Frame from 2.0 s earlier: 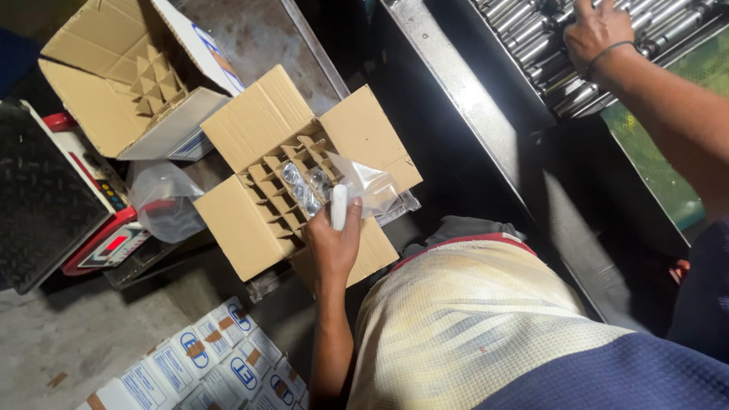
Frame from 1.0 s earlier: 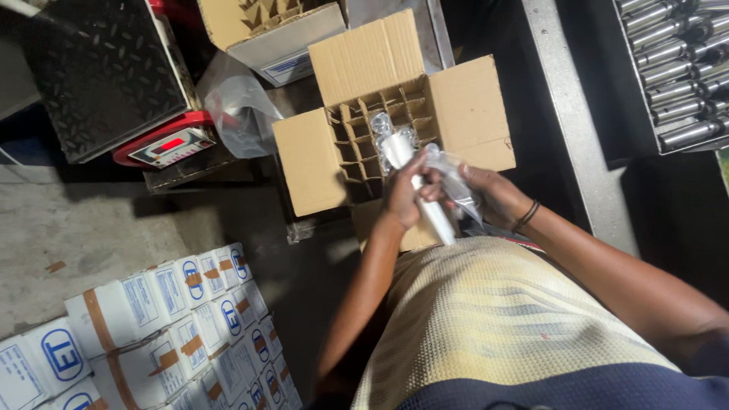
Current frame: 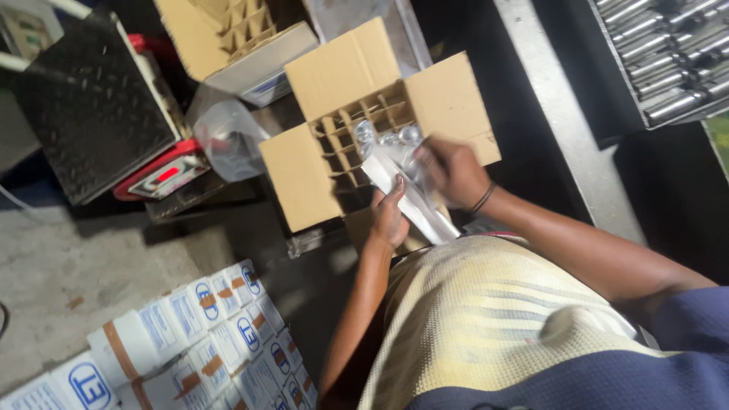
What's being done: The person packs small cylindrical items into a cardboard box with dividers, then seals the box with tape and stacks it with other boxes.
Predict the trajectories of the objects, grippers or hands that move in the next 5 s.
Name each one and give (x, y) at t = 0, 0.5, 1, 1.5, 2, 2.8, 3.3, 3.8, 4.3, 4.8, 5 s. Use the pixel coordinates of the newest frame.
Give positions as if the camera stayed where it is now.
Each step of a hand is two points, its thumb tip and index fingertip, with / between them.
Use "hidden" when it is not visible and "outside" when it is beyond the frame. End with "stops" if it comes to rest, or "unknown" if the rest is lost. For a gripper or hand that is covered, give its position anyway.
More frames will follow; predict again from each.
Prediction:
white bundle of plastic bags: (408, 202) (422, 162) (415, 162) (461, 170) (378, 215) (378, 191) (435, 168) (399, 163) (413, 174) (419, 156) (437, 176)
shiny steel cylinder: hidden hidden hidden (443, 155) (384, 120) hidden hidden hidden hidden hidden hidden
clear plastic bag: (412, 171) (453, 157) (446, 160) (415, 152) (378, 118) hidden hidden hidden hidden hidden hidden
shiny steel cylinder: hidden hidden hidden hidden hidden hidden hidden hidden hidden (530, 116) (454, 144)
clear plastic bag: hidden hidden hidden hidden hidden (397, 164) (459, 192) (424, 144) (440, 158) (443, 138) (401, 147)
left hand: (396, 177)/(399, 165) (436, 161)/(424, 152) (436, 160)/(425, 171) (461, 166)/(457, 153) (373, 181)/(377, 189) (371, 169)/(375, 157) (452, 151)/(441, 155) (413, 163)/(403, 173) (422, 173)/(416, 176) (429, 151)/(426, 153) (435, 170)/(435, 154)
right hand: (422, 157)/(424, 156) (490, 156)/(492, 110) (692, 30)/outside (477, 180)/(475, 144) (389, 124)/(388, 99) (389, 159)/(389, 145) (471, 173)/(454, 140) (613, 43)/(603, 16) (695, 9)/outside (568, 103)/(540, 122) (471, 145)/(477, 157)

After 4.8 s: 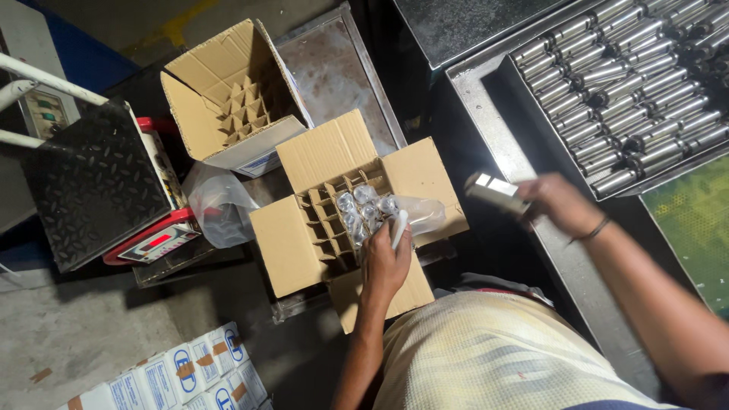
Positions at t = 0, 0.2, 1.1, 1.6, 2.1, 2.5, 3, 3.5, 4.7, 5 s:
white bundle of plastic bags: (399, 230) (416, 249) (339, 286) (343, 303) (383, 269) (400, 255) (366, 249) (388, 239) (346, 302) (361, 274)
shiny steel cylinder: (499, 195) (431, 219) (385, 240) (389, 175) hidden hidden hidden hidden hidden hidden
clear plastic bag: (420, 215) (383, 221) (376, 241) (387, 175) hidden hidden hidden hidden hidden hidden
shiny steel cylinder: hidden hidden hidden hidden hidden hidden hidden (602, 146) (367, 249) hidden
clear plastic bag: hidden hidden hidden hidden (376, 241) (422, 273) (389, 238) (418, 232) (361, 250) hidden
left hand: (407, 227)/(406, 228) (414, 243)/(415, 228) (336, 247)/(346, 253) (336, 276)/(338, 273) (365, 250)/(369, 235) (417, 241)/(403, 241) (384, 245)/(378, 254) (401, 234)/(403, 247) (338, 279)/(341, 270) (358, 249)/(366, 238)
right hand: (530, 187)/(509, 200) (446, 221)/(453, 231) (397, 239)/(384, 226) (396, 188)/(386, 174) (388, 249)/(390, 238) (419, 258)/(405, 227) (605, 125)/(642, 90) (572, 149)/(605, 149) (379, 263)/(373, 249) (392, 229)/(392, 229)

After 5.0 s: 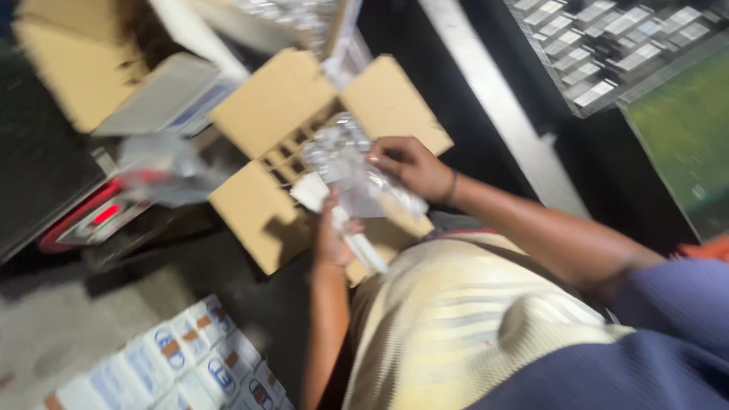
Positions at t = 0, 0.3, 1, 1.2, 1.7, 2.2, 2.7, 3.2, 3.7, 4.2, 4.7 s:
white bundle of plastic bags: (339, 222) (381, 202) (377, 191) (392, 184) (399, 171) (329, 235) (321, 260) (340, 177) (355, 177) (382, 179) (362, 186)
shiny steel cylinder: hidden hidden hidden hidden (400, 156) (361, 196) (310, 181) hidden hidden hidden hidden
clear plastic bag: (370, 188) (411, 221) (402, 172) (414, 171) (365, 154) (351, 198) (311, 183) hidden hidden hidden hidden
shiny steel cylinder: hidden hidden hidden hidden hidden hidden hidden hidden hidden (599, 77) (402, 169)
clear plastic bag: hidden hidden hidden hidden hidden hidden hidden (386, 183) (372, 160) (392, 155) (356, 145)
left hand: (333, 196)/(340, 184) (399, 186)/(395, 188) (385, 195)/(372, 194) (397, 188)/(386, 187) (408, 172)/(405, 163) (324, 199)/(329, 201) (313, 232)/(316, 223) (356, 175)/(358, 176) (371, 171)/(358, 186) (399, 171)/(384, 187) (380, 172)/(383, 174)
right hand: (368, 167)/(368, 168) (403, 202)/(384, 168) (596, 56)/(662, 11) (588, 54)/(637, 18) (432, 176)/(421, 134) (374, 201)/(363, 192) (327, 163)/(330, 164) (400, 172)/(404, 153) (584, 53)/(609, 16) (588, 75)/(626, 55) (430, 192)/(416, 161)

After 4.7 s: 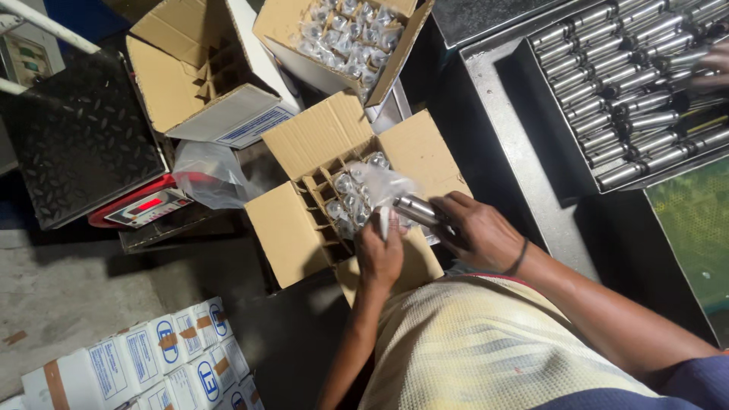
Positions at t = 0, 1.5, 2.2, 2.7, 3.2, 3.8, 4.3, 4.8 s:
white bundle of plastic bags: (384, 223) (371, 240) (343, 286) (361, 279) (382, 250) (383, 211) (405, 217) (388, 222)
shiny steel cylinder: (424, 214) (376, 206) (385, 221) (365, 241) hidden hidden hidden hidden
clear plastic bag: (385, 186) (342, 210) (357, 221) (369, 239) hidden hidden hidden hidden
shiny steel cylinder: hidden hidden hidden hidden hidden hidden (626, 140) (422, 205)
clear plastic bag: hidden hidden hidden hidden (388, 228) (399, 196) (426, 205) (383, 183)
left hand: (402, 213)/(405, 216) (376, 234)/(373, 227) (341, 250)/(337, 248) (364, 254)/(349, 233) (365, 223)/(366, 209) (397, 211)/(387, 213) (421, 212)/(409, 215) (405, 216)/(409, 212)
right hand: (446, 241)/(438, 209) (378, 216)/(380, 202) (399, 236)/(387, 208) (383, 235)/(372, 228) (385, 208)/(388, 205) (510, 171)/(532, 136) (611, 148)/(647, 137) (443, 222)/(440, 197)

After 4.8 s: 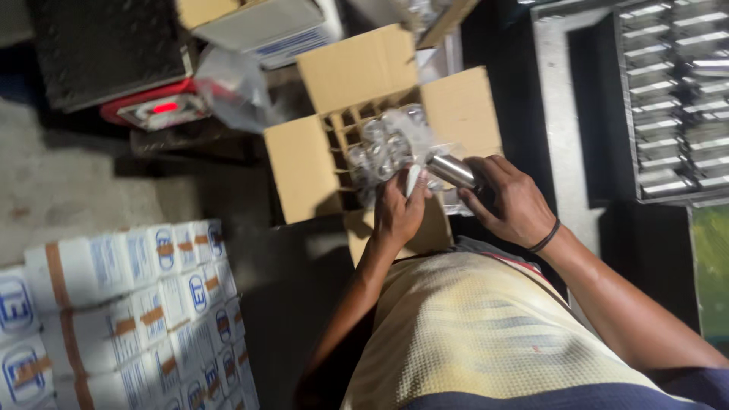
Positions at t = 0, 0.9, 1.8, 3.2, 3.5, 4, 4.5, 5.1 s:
white bundle of plastic bags: (411, 181) (342, 233) (399, 158) (458, 201) (340, 237) (343, 239) (377, 197) (390, 207)
shiny steel cylinder: (452, 171) (366, 137) hidden hidden hidden hidden hidden hidden
clear plastic bag: (417, 139) (357, 137) hidden hidden hidden hidden hidden hidden
shiny steel cylinder: hidden hidden hidden (440, 181) (381, 202) (356, 187) hidden hidden
clear plastic bag: hidden hidden (437, 184) (421, 182) (370, 199) (355, 187) hidden hidden
left hand: (431, 179)/(436, 175) (322, 193)/(328, 203) (414, 164)/(402, 173) (450, 194)/(450, 194) (326, 204)/(337, 212) (335, 222)/(344, 214) (394, 171)/(400, 175) (399, 185)/(402, 182)
right hand: (469, 193)/(473, 167) (370, 142)/(366, 137) (467, 174)/(477, 157) (463, 200)/(453, 178) (387, 203)/(379, 204) (363, 197)/(347, 183) (447, 173)/(449, 166) (550, 174)/(553, 167)

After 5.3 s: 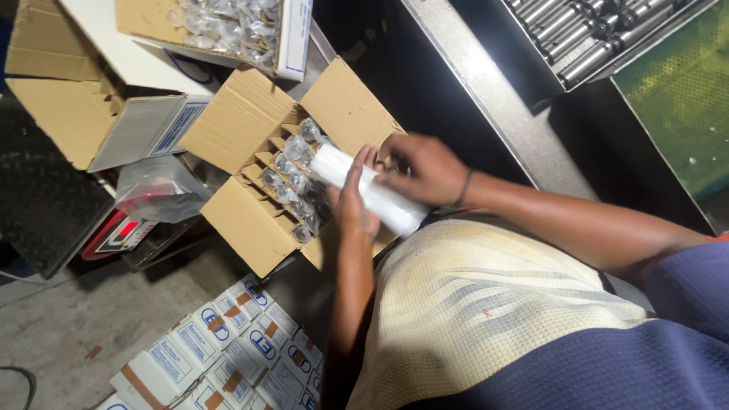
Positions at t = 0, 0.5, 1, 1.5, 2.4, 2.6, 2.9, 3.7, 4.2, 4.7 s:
white bundle of plastic bags: (368, 190) (371, 156) (321, 175) (360, 164) (380, 156) (325, 228) (324, 259) (342, 222) (341, 177) (312, 201)
shiny steel cylinder: hidden hidden hidden (639, 4) (344, 166) (367, 195) (308, 191) hidden hidden hidden
clear plastic bag: hidden (402, 167) (360, 151) (387, 145) (336, 171) (352, 199) (306, 192) hidden hidden hidden
clear plastic bag: hidden hidden hidden hidden hidden hidden hidden (323, 202) (379, 176) (333, 176)
left hand: (357, 164)/(359, 150) (383, 154)/(375, 168) (342, 174)/(332, 184) (376, 157)/(373, 167) (373, 167)/(378, 159) (306, 204)/(325, 203) (301, 241)/(309, 242) (316, 208)/(314, 194) (366, 183)/(359, 182) (323, 188)/(323, 196)
right hand: (388, 177)/(395, 160) (391, 172)/(382, 145) (634, 8)/outside outside (360, 171)/(344, 142) (349, 180)/(344, 188) (314, 200)/(297, 187) (332, 203)/(321, 185) (386, 169)/(371, 138) (606, 32)/outside

